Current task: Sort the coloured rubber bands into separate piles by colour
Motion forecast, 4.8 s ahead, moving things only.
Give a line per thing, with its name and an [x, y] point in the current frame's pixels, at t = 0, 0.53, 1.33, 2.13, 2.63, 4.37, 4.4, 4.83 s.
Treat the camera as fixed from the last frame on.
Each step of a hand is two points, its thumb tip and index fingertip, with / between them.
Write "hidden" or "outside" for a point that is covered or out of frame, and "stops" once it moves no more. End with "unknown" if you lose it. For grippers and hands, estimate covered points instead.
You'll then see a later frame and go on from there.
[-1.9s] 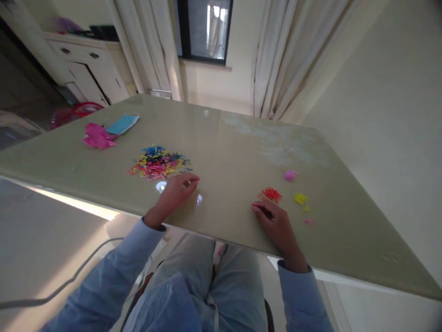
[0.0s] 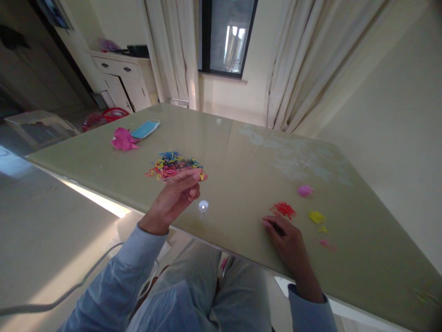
yellow rubber band: [202, 176] [242, 192] [321, 213] hidden hidden hidden hidden hidden
left hand: [201, 177]/[201, 174] [240, 189]/[238, 185] [322, 210]/[324, 212] [324, 213]/[326, 215] [275, 190]/[276, 191] unknown
right hand: [267, 222]/[263, 222] [266, 222]/[263, 222] [266, 226]/[264, 229] [266, 228]/[262, 229] [265, 224]/[260, 222] [176, 186]/[172, 184] [175, 185]/[172, 183] [175, 179]/[173, 182]

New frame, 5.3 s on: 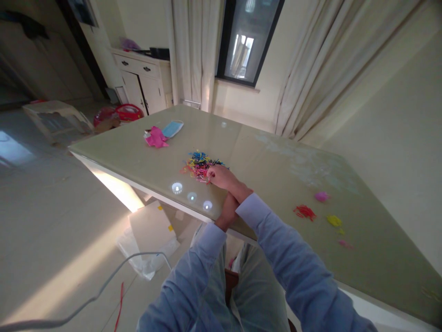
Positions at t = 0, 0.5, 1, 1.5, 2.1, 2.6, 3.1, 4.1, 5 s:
pink rubber band: hidden hidden hidden [211, 174] [240, 178] [247, 184] [302, 197] [353, 247] [352, 246]
left hand: [252, 196]/[251, 194] [249, 194]/[248, 192] [248, 194]/[249, 191] [251, 204]/[254, 203] [251, 211]/[254, 209] [251, 205]/[256, 206] [256, 200]/[257, 200] stops
right hand: [210, 177]/[207, 179] [203, 181]/[202, 182] [208, 181]/[206, 183] [214, 176]/[211, 179] [239, 178]/[239, 174] [246, 185]/[249, 181] [303, 204]/[304, 199] [358, 247]/[364, 247] [308, 224]/[305, 220]

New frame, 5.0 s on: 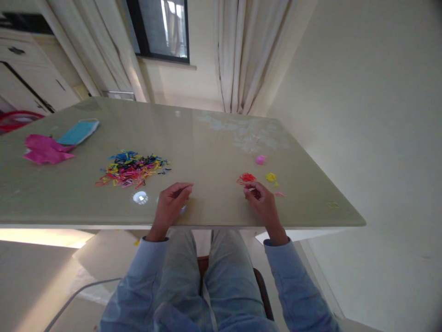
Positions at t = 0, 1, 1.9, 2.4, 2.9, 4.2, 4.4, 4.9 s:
orange-red rubber band: hidden hidden hidden hidden [134, 178] [171, 182] [196, 178] [229, 176]
left hand: [192, 188]/[192, 186] [124, 180]/[131, 177] [135, 180]/[138, 181] [132, 180]/[137, 181] [128, 179]/[134, 180] [172, 178]/[170, 184] [195, 174]/[193, 179] [229, 175]/[224, 171]
right hand: [245, 189]/[244, 187] [217, 193]/[215, 193] stops

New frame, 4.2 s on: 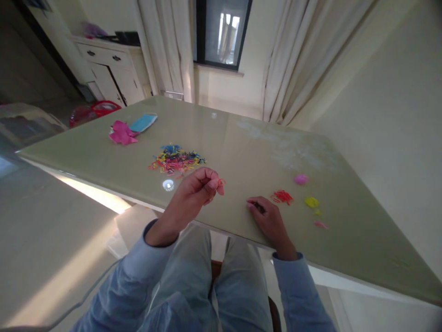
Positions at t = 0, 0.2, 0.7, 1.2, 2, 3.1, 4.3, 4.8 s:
orange-red rubber band: [220, 184] [243, 186] [274, 192] [280, 193] hidden hidden hidden hidden
red rubber band: hidden hidden hidden hidden hidden hidden [191, 167] [224, 178]
left hand: [224, 181]/[217, 186] [245, 183]/[239, 186] [276, 191]/[268, 185] [275, 189]/[280, 189] [266, 184]/[267, 185] [215, 196]/[219, 191] [218, 200]/[222, 203] [218, 195]/[222, 195]
right hand: [250, 204]/[247, 203] [250, 204]/[247, 203] [250, 205]/[246, 205] [250, 205]/[245, 206] [250, 206]/[245, 205] [185, 182]/[179, 179] [190, 166]/[191, 168] [228, 176]/[230, 177]

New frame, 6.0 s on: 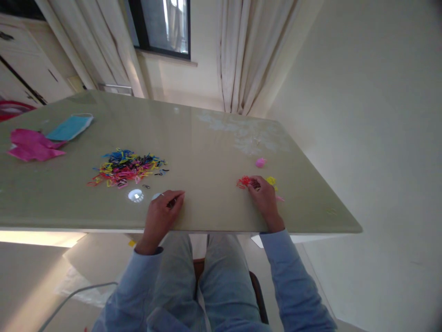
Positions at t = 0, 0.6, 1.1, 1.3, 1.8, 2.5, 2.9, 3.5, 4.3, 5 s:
red rubber band: hidden hidden hidden hidden [95, 180] [140, 186] [193, 183] [244, 179] hidden hidden
left hand: [183, 196]/[185, 195] [182, 196]/[185, 195] [171, 192]/[173, 191] [132, 186]/[132, 186] [86, 184]/[92, 182] [134, 186]/[140, 194] [190, 185]/[189, 194] [244, 177]/[242, 181] [232, 175]/[231, 178] [196, 188]/[198, 193]
right hand: [249, 185]/[248, 180] [238, 200]/[235, 199] [239, 200]/[236, 200] [239, 200]/[237, 199] [237, 201]/[237, 199] [237, 201]/[237, 199] [239, 200]/[236, 200] [237, 202]/[234, 202] [238, 202]/[234, 202] [226, 198]/[223, 198]

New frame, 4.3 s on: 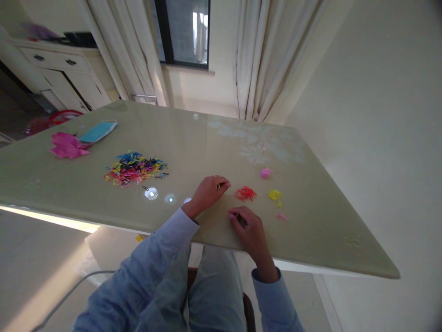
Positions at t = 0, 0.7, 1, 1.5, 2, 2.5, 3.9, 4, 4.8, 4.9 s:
pink rubber band: hidden hidden hidden [141, 177] [140, 174] [159, 173] [237, 200] [247, 196] hidden hidden
left hand: [230, 184]/[230, 187] [188, 195]/[191, 200] [187, 194]/[191, 200] [194, 206]/[198, 207] [195, 207]/[198, 209] [194, 202]/[198, 206] [193, 200]/[196, 201] [193, 201]/[196, 202] [183, 197]/[187, 197] [173, 197]/[177, 193]
right hand: [231, 215]/[228, 214] [215, 209]/[213, 209] [161, 187]/[158, 185] [149, 181]/[142, 183] [144, 174]/[144, 178] [157, 174]/[163, 173] [238, 202]/[239, 202] [244, 198]/[245, 197] [250, 204]/[247, 202] [246, 206]/[243, 205]

